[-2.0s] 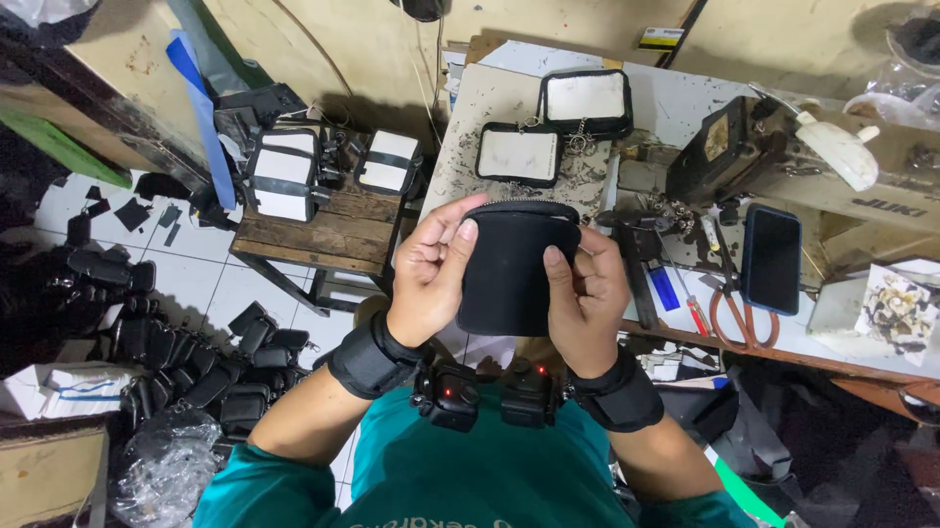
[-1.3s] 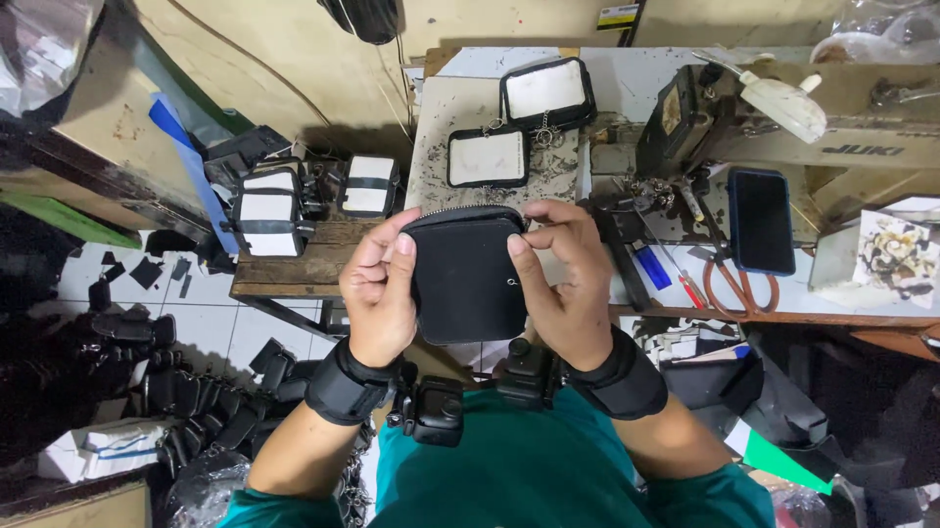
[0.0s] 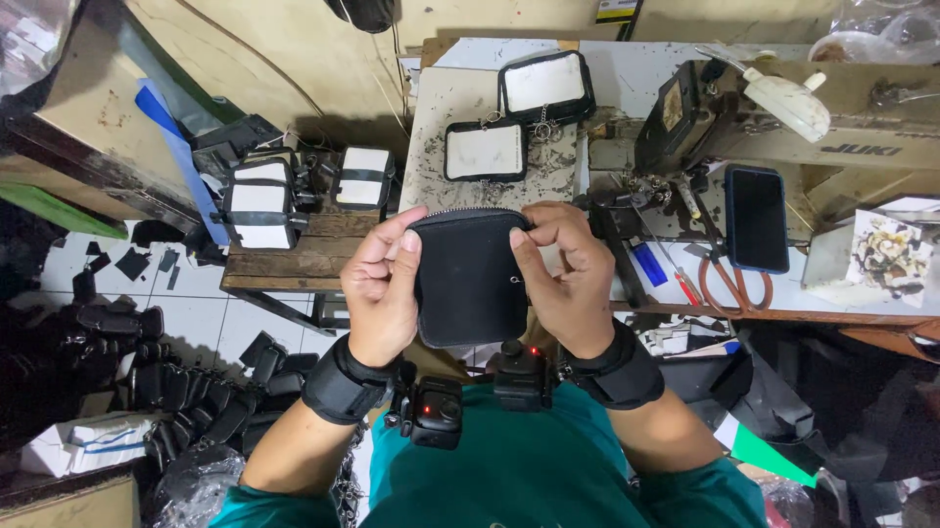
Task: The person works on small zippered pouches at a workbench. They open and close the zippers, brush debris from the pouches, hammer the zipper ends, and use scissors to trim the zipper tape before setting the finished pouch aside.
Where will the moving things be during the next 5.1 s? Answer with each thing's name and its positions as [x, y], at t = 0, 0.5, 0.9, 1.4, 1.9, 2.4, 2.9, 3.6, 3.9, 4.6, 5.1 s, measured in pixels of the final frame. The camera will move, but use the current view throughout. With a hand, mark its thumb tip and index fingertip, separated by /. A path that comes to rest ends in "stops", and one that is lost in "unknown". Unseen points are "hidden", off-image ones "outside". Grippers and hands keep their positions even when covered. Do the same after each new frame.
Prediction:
black zippered pouch: [470, 276] [468, 280] [475, 294] [480, 294] [481, 283] [477, 282] [476, 287] [477, 289] [490, 259] [477, 249] [478, 253]
dark metal hammer: [617, 251] [617, 251] [617, 251] [617, 251] [617, 251] [617, 251] [617, 251] [617, 251] [617, 251] [602, 239] [500, 241]
left hand: [411, 232]/[418, 204] [414, 236]/[427, 213] [438, 244]/[442, 226] [469, 246]/[465, 225] [451, 262]/[450, 252] [451, 257]/[447, 256] [455, 237]/[468, 237] [487, 235]/[490, 232] [477, 238]/[438, 213] [452, 261]/[447, 208] [448, 265]/[446, 210]
right hand: [517, 232]/[527, 244] [523, 232]/[540, 226] [514, 239]/[513, 226] [503, 267]/[515, 262] [510, 261]/[527, 263] [507, 266]/[526, 272] [531, 254]/[522, 263] [528, 267]/[541, 270] [536, 261]/[550, 269] [618, 275]/[628, 256] [534, 270]/[536, 241]

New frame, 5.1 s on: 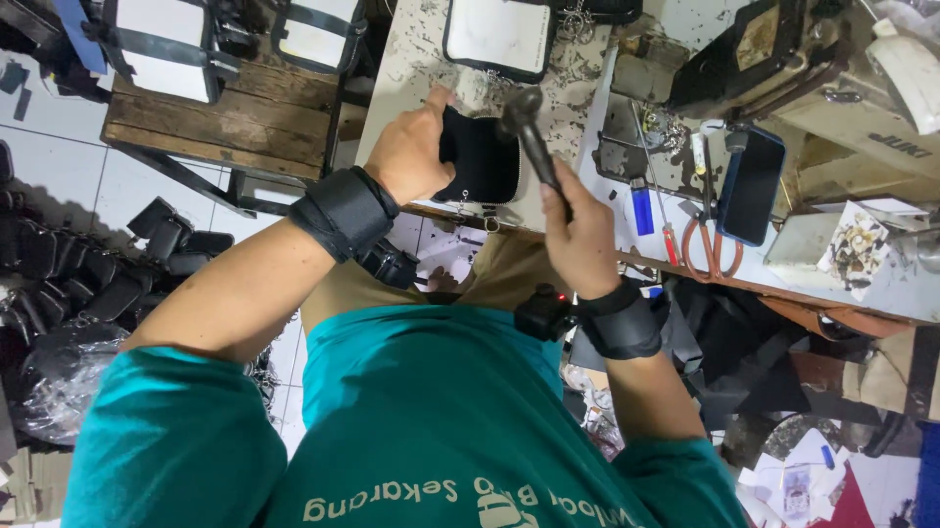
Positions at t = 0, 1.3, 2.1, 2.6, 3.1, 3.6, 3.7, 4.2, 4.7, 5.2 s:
dark metal hammer: [536, 151] [526, 177] [517, 202] [501, 187] [491, 171] [490, 143] [490, 137] [511, 136] [528, 140] [537, 163]
left hand: [441, 166]/[448, 95] [437, 161]/[443, 105] [438, 162]/[439, 95] [436, 162]/[438, 101] [440, 171]/[438, 110] [447, 176]/[440, 119] [448, 178]/[440, 120] [454, 179]/[441, 111] [454, 171]/[446, 112] [447, 167]/[438, 87]
right hand: [547, 192]/[554, 157] [538, 223]/[546, 184] [533, 250]/[540, 210] [531, 238]/[532, 199] [515, 217]/[518, 176] [516, 186]/[515, 151] [518, 181]/[516, 147] [533, 181]/[535, 147] [544, 181]/[545, 148] [551, 209]/[555, 168]

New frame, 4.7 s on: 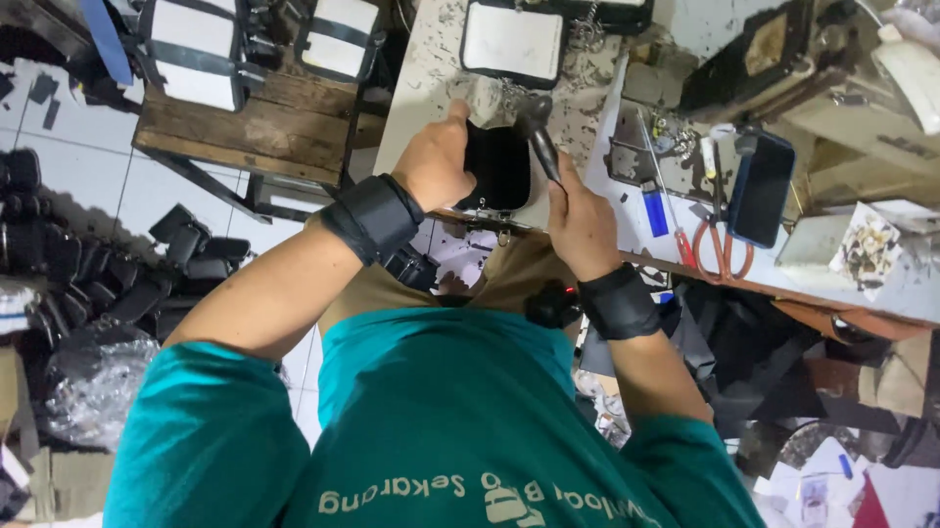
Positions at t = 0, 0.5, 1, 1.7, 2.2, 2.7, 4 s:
black zippered pouch: [495, 166] [491, 165] [486, 163] [485, 158] [482, 164] [484, 169] [474, 146]
dark metal hammer: [543, 147] [552, 170] [552, 199] [536, 206] [513, 192] [504, 153] [607, 153]
left hand: [469, 178]/[461, 121] [462, 174]/[453, 98] [452, 171]/[453, 117] [453, 168]/[455, 116] [453, 174]/[453, 120] [465, 182]/[450, 126] [441, 128]/[436, 121]
right hand: [557, 187]/[558, 155] [564, 214]/[568, 175] [566, 240]/[568, 205] [545, 253]/[556, 216] [536, 239]/[542, 199] [530, 189]/[531, 158] [614, 188]/[618, 158]

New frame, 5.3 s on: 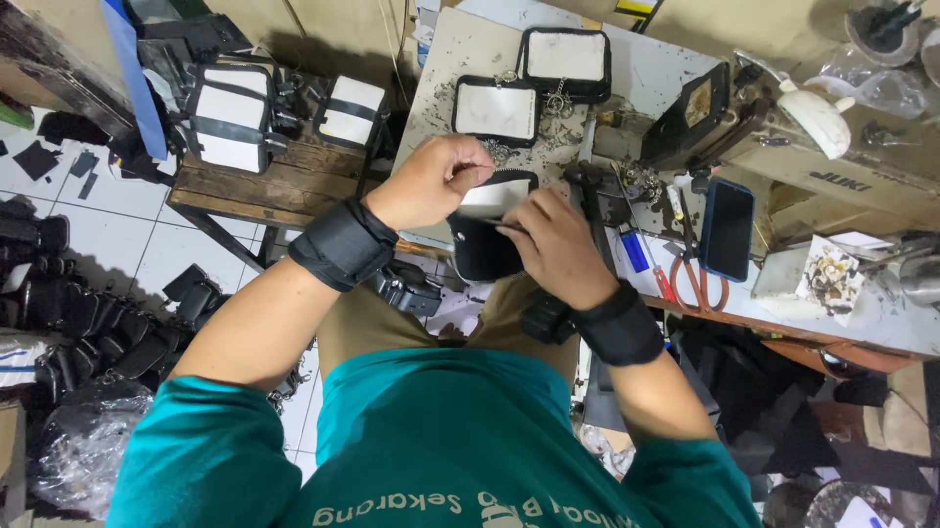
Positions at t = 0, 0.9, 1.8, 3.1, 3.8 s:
black zippered pouch: [488, 230] [520, 224] [521, 225] [510, 242] [501, 243]
left hand: [489, 172]/[490, 174] [462, 167]/[486, 136] [449, 172]/[473, 150] [448, 186]/[475, 165] [461, 185]/[474, 159]
right hand: [502, 227]/[507, 223] [560, 191]/[563, 199] [556, 196]/[566, 203] [552, 198]/[555, 207] [541, 199]/[542, 208]

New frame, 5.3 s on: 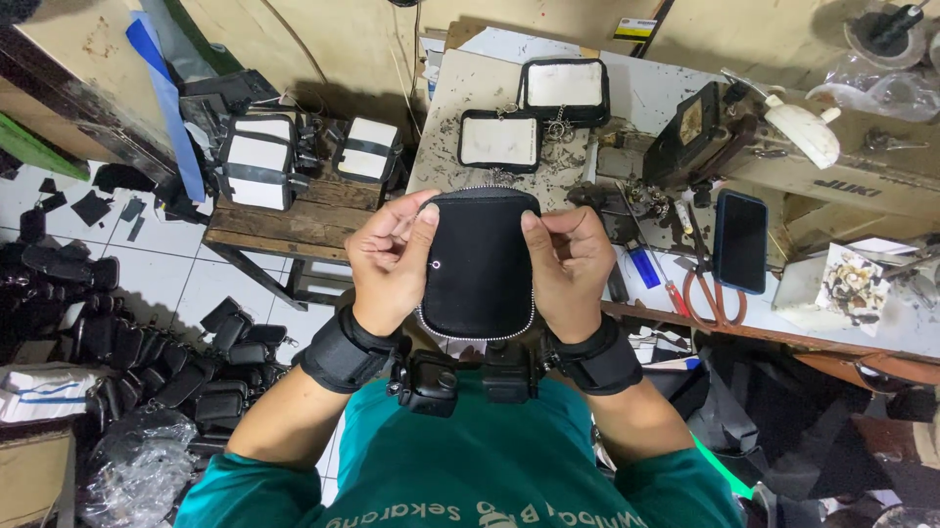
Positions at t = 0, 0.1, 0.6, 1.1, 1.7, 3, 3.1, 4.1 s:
black zippered pouch: [479, 264] [479, 264] [485, 287] [477, 280] [475, 281] [478, 232] stops
dark metal hammer: [607, 232] [607, 232] [607, 232] [607, 232] [607, 232] [607, 232] [607, 232] [484, 206]
left hand: [433, 210]/[436, 189] [434, 210]/[436, 188] [488, 224]/[493, 222] [446, 232]/[454, 227] [447, 249]/[440, 256] [489, 243]/[444, 225] [461, 227]/[439, 214] [448, 230]/[448, 178]
right hand: [534, 217]/[541, 227] [529, 217]/[543, 225] [514, 221]/[507, 217] [511, 253]/[513, 248] [508, 260]/[520, 264] [522, 248]/[530, 251] [515, 258]/[523, 263] [510, 244]/[507, 213]

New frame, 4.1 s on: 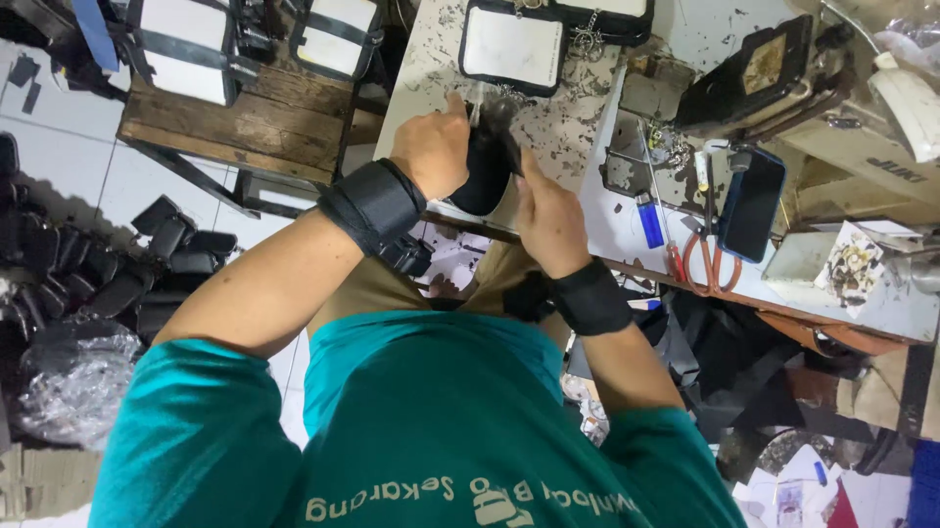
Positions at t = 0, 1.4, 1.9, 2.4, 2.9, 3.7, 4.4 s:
dark metal hammer: [510, 144] [531, 151] [536, 154] [535, 180] [511, 208] [506, 207] [499, 193]
left hand: [448, 158]/[451, 91] [454, 167]/[452, 165] [458, 177]/[451, 173] [456, 164]/[446, 174] [445, 170]/[444, 123] [444, 175]/[435, 184] [457, 182]/[447, 185]
right hand: [523, 186]/[523, 148] [543, 191]/[542, 154] [546, 198]/[552, 160] [548, 220]/[550, 183] [529, 245]/[530, 207] [522, 247]/[522, 208] [517, 230]/[516, 191]

